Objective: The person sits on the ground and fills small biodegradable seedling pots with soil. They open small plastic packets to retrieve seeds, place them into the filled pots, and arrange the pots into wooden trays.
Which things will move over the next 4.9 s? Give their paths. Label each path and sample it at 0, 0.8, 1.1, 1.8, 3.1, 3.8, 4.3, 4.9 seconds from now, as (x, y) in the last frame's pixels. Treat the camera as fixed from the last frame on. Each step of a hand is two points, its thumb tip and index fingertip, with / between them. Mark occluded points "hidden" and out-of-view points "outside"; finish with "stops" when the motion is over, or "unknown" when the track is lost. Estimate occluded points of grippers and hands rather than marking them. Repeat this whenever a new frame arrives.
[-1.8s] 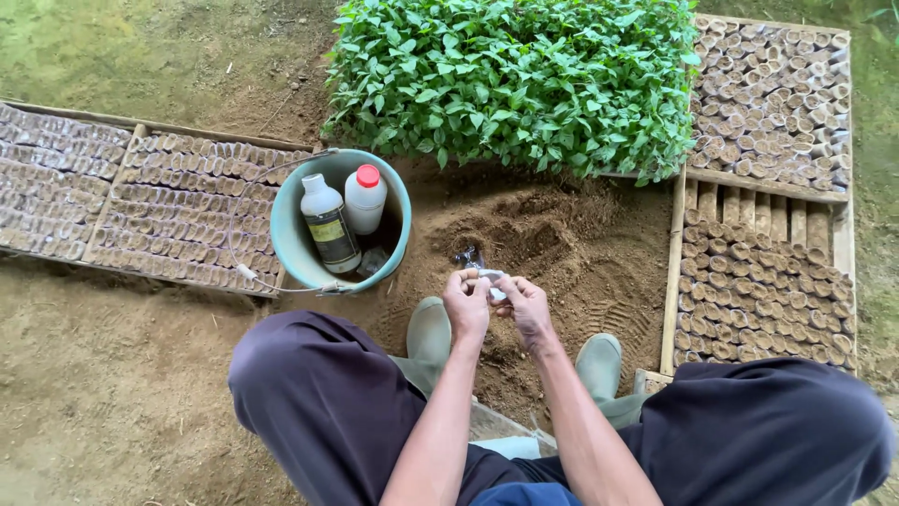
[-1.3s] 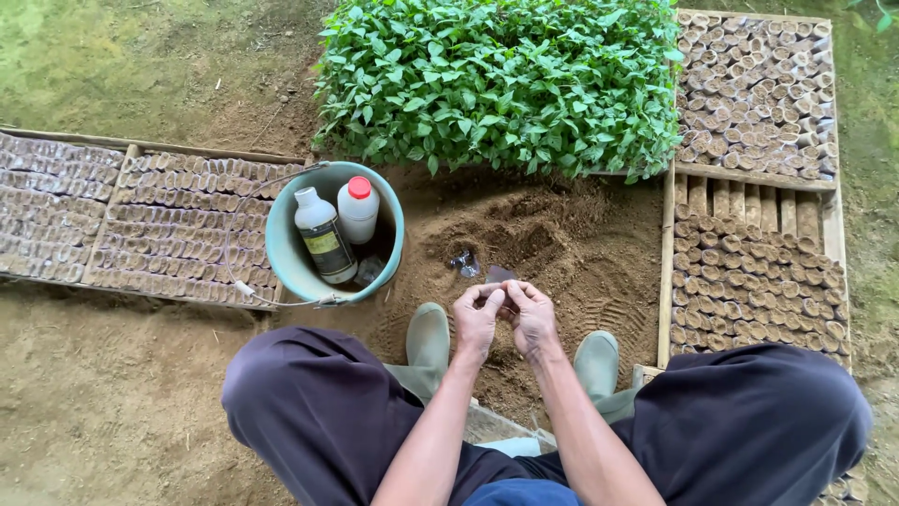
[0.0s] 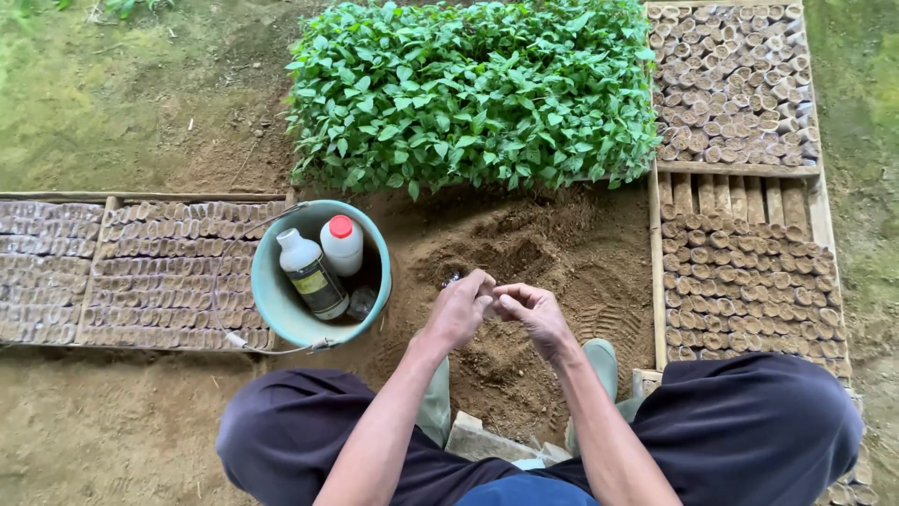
left hand: (491, 300)/(495, 292) (496, 291)/(502, 276) (496, 291)/(498, 281) (507, 310)/(508, 300) (491, 306)/(495, 310) (480, 303)/(484, 302) stops
right hand: (499, 298)/(494, 291) (528, 292)/(515, 298) (512, 300)/(510, 303) (507, 297)/(504, 299) (493, 300)/(493, 305) (496, 301)/(501, 305) (490, 307)/(495, 304) (498, 306)/(498, 304)

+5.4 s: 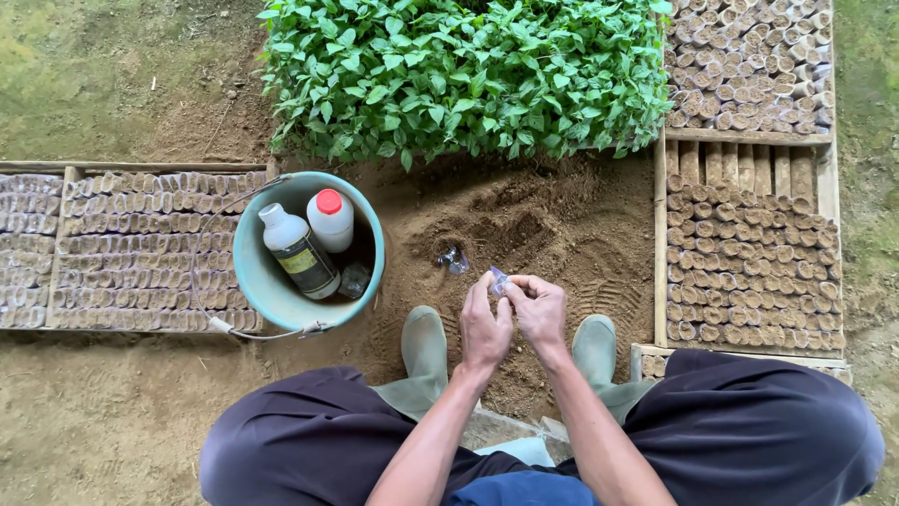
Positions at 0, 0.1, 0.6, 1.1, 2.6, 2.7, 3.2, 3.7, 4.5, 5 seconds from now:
small clear plastic seedling bag: (497, 282) (494, 281) (495, 284) (480, 282) (467, 266) (471, 266) (482, 269) (487, 274) (494, 274) (498, 276)
left hand: (502, 303)/(493, 275) (501, 298)/(490, 271) (491, 291)/(490, 294) (472, 288)/(477, 292) (462, 271)/(464, 271) (463, 272)/(468, 273) (474, 273)/(478, 278) (484, 278)/(490, 283) (492, 276)/(496, 280) (494, 280)/(500, 281)
right hand: (506, 286)/(505, 279) (507, 287)/(506, 281) (505, 289)/(500, 284) (513, 290)/(515, 287) (519, 275)/(518, 257) (526, 270)/(519, 263) (521, 268)/(516, 266) (507, 274)/(501, 269) (508, 270)/(499, 263) (514, 279)/(512, 273)

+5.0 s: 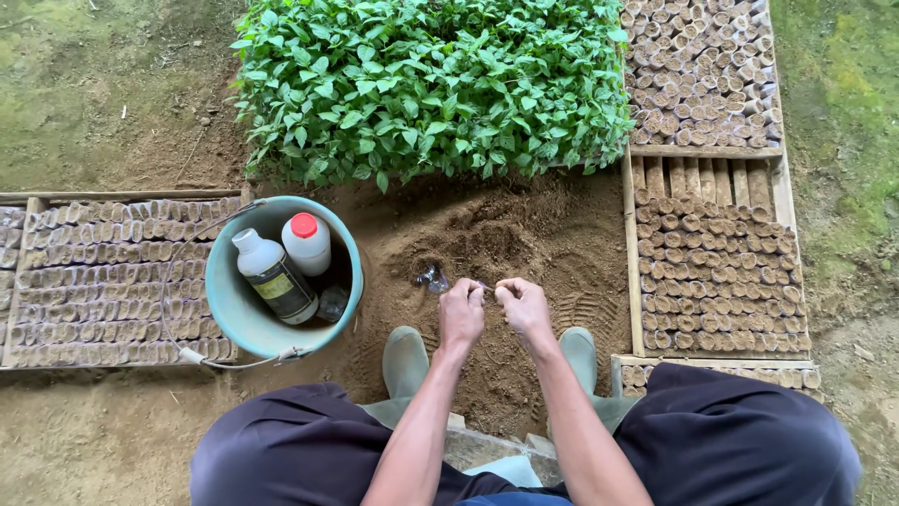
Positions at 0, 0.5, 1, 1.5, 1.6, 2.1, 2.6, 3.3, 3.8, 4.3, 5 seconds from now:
left hand: (481, 293)/(486, 294) (462, 287)/(469, 287) (472, 284)/(475, 281) (464, 286)/(465, 283) (465, 285)/(465, 283) (467, 291)/(472, 287) (462, 290)/(467, 286) (459, 281)/(464, 279) (463, 276)/(466, 281) stops
right hand: (500, 292)/(498, 286) (487, 287)/(488, 284) (499, 301)/(493, 291) (486, 318)/(487, 314) (490, 313)/(489, 310) (489, 297)/(490, 289) (519, 300)/(539, 277) (516, 281)/(517, 278) (503, 277)/(501, 277) (494, 280)/(490, 278) (501, 283)/(493, 277)

